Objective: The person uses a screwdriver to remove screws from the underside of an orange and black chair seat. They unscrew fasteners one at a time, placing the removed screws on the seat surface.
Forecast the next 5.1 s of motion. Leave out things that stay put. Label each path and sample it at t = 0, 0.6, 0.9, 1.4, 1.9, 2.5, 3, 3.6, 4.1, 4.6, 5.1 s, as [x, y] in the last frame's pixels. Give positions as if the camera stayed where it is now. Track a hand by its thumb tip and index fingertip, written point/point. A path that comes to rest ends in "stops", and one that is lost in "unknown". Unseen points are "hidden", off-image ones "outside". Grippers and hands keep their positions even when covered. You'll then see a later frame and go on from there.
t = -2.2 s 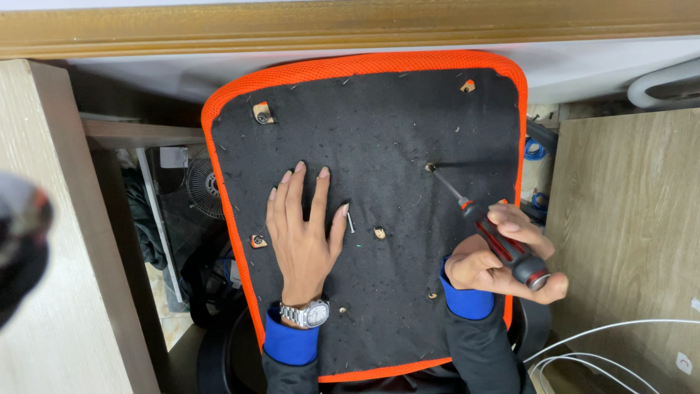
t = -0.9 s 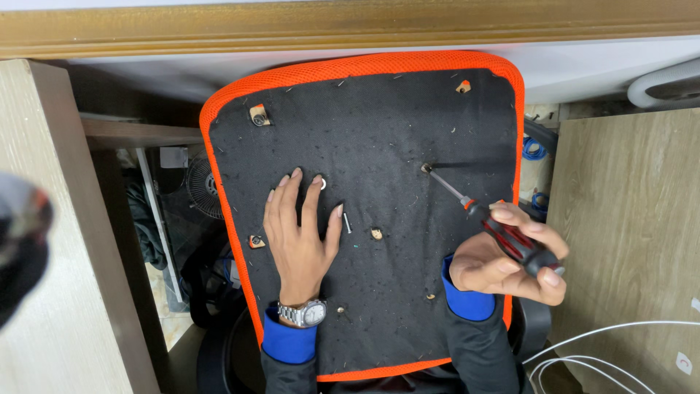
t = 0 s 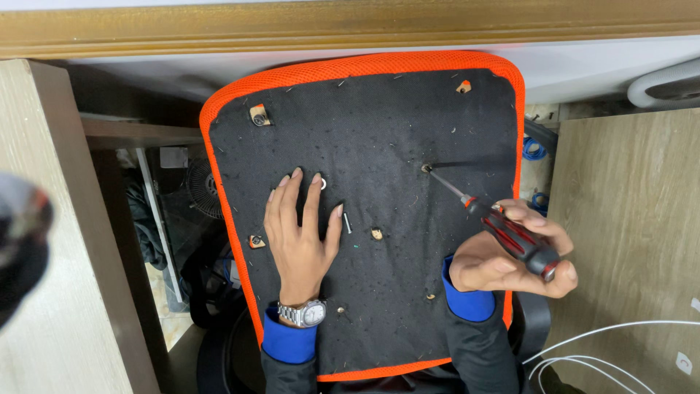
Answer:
red and black screwdriver: [493, 224] [497, 222] [492, 224] [483, 231] [485, 231] [495, 231] [483, 230] [491, 224] [515, 231] [497, 233] [478, 237]
right hand: [515, 247]/[579, 260] [523, 250]/[588, 260] [519, 250]/[581, 259] [498, 260]/[553, 275] [500, 262]/[550, 277] [532, 291]/[554, 260] [564, 302]/[515, 252] [509, 262]/[542, 216] [553, 265]/[597, 237] [521, 277]/[545, 238] [536, 310]/[508, 253]

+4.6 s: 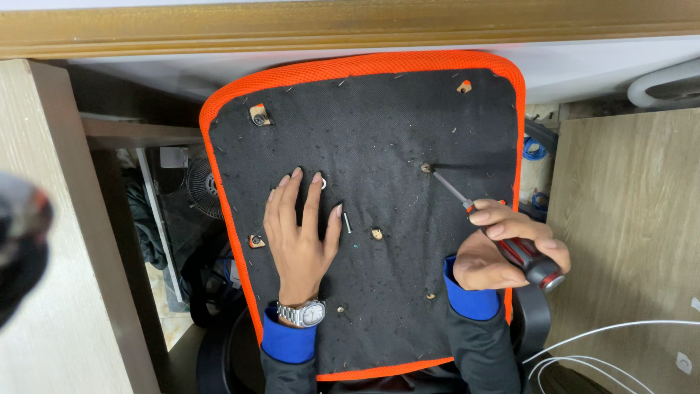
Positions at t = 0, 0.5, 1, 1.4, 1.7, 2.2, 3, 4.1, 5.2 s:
red and black screwdriver: [498, 232] [478, 236] [490, 230] [485, 232] stops
right hand: [521, 276]/[546, 236] [536, 309]/[508, 252] [558, 311]/[517, 254] [563, 305]/[509, 256] [555, 307]/[517, 252] [564, 304]/[511, 254] [567, 301]/[525, 247] [566, 316]/[522, 250] [569, 302]/[512, 253]

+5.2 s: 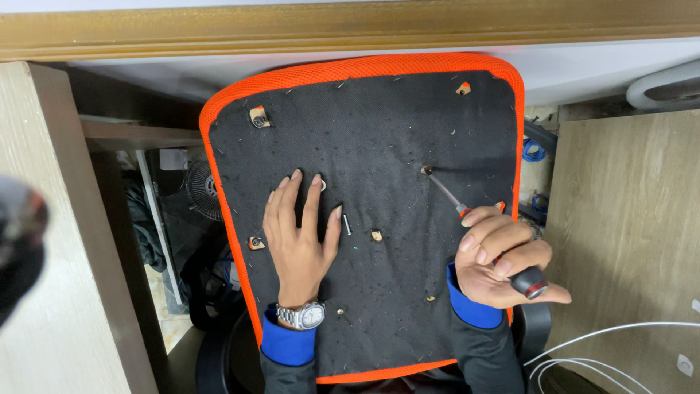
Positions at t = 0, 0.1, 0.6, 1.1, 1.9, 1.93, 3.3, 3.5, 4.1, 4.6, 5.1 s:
right hand: [571, 306]/[513, 256] [569, 313]/[517, 254] [564, 315]/[520, 255] [561, 319]/[506, 262] [555, 318]/[503, 260] [559, 316]/[502, 262] [564, 313]/[511, 252] [561, 314]/[512, 255] [555, 319]/[500, 262] [553, 323]/[518, 255] [560, 328]/[515, 259]

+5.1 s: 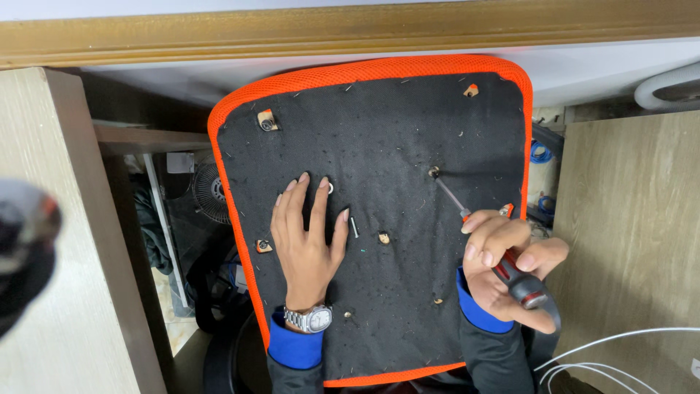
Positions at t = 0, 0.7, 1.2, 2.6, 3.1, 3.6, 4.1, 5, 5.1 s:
left hand: [342, 209]/[323, 183] [343, 209]/[324, 182] [341, 209]/[322, 182] [341, 210]/[321, 184] [341, 210]/[321, 183] [341, 210]/[322, 183] [341, 211]/[321, 184] [362, 224]/[317, 179] [362, 224]/[326, 180]
right hand: [564, 330]/[518, 261] [577, 317]/[521, 267] [576, 316]/[528, 254] [577, 309]/[530, 253] [592, 304]/[523, 257] [588, 312]/[525, 258] [575, 324]/[529, 255] [582, 310]/[537, 255] [578, 308]/[541, 253]

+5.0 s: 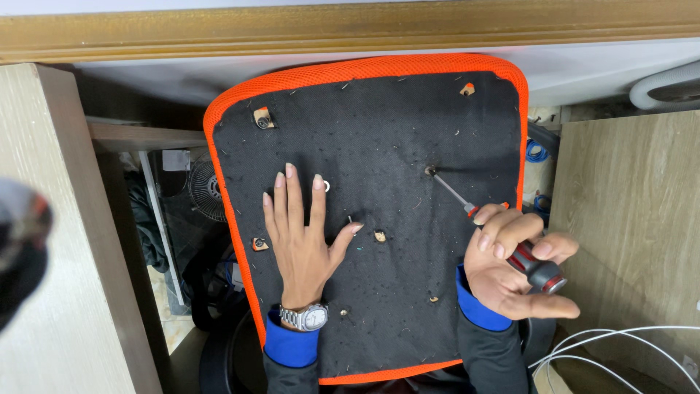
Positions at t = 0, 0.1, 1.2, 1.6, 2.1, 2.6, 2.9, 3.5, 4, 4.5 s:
red and black screwdriver: [499, 234] [498, 233] [489, 233] [484, 234] [466, 236] [472, 235] [478, 233] [480, 233] [485, 233] [486, 233]
left hand: [361, 221]/[317, 176] [361, 221]/[325, 177] [356, 216]/[333, 178] unknown
right hand: [578, 306]/[534, 251] [575, 303]/[538, 249] [495, 266]/[561, 284] [479, 258]/[542, 277] [469, 258]/[523, 290] [480, 262]/[528, 285] [476, 262]/[533, 282] [488, 253]/[537, 283] [496, 259]/[547, 278] [497, 268]/[549, 280]

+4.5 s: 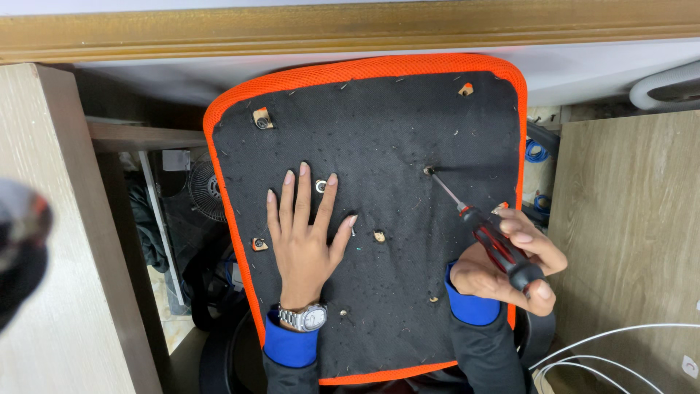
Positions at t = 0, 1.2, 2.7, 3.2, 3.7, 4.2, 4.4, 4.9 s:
red and black screwdriver: [486, 234] [479, 235] [472, 241] [482, 239] [493, 237] [485, 237] stops
left hand: [354, 216]/[333, 179] [352, 215]/[333, 179] [342, 214]/[328, 182] [348, 211]/[329, 179] [344, 211]/[333, 181] stops
right hand: [497, 269]/[549, 281] [488, 274]/[535, 291] [482, 258]/[537, 294] [491, 262]/[545, 295] [507, 259]/[564, 286] [488, 258]/[547, 293] [488, 261]/[550, 296] [495, 269]/[542, 294]

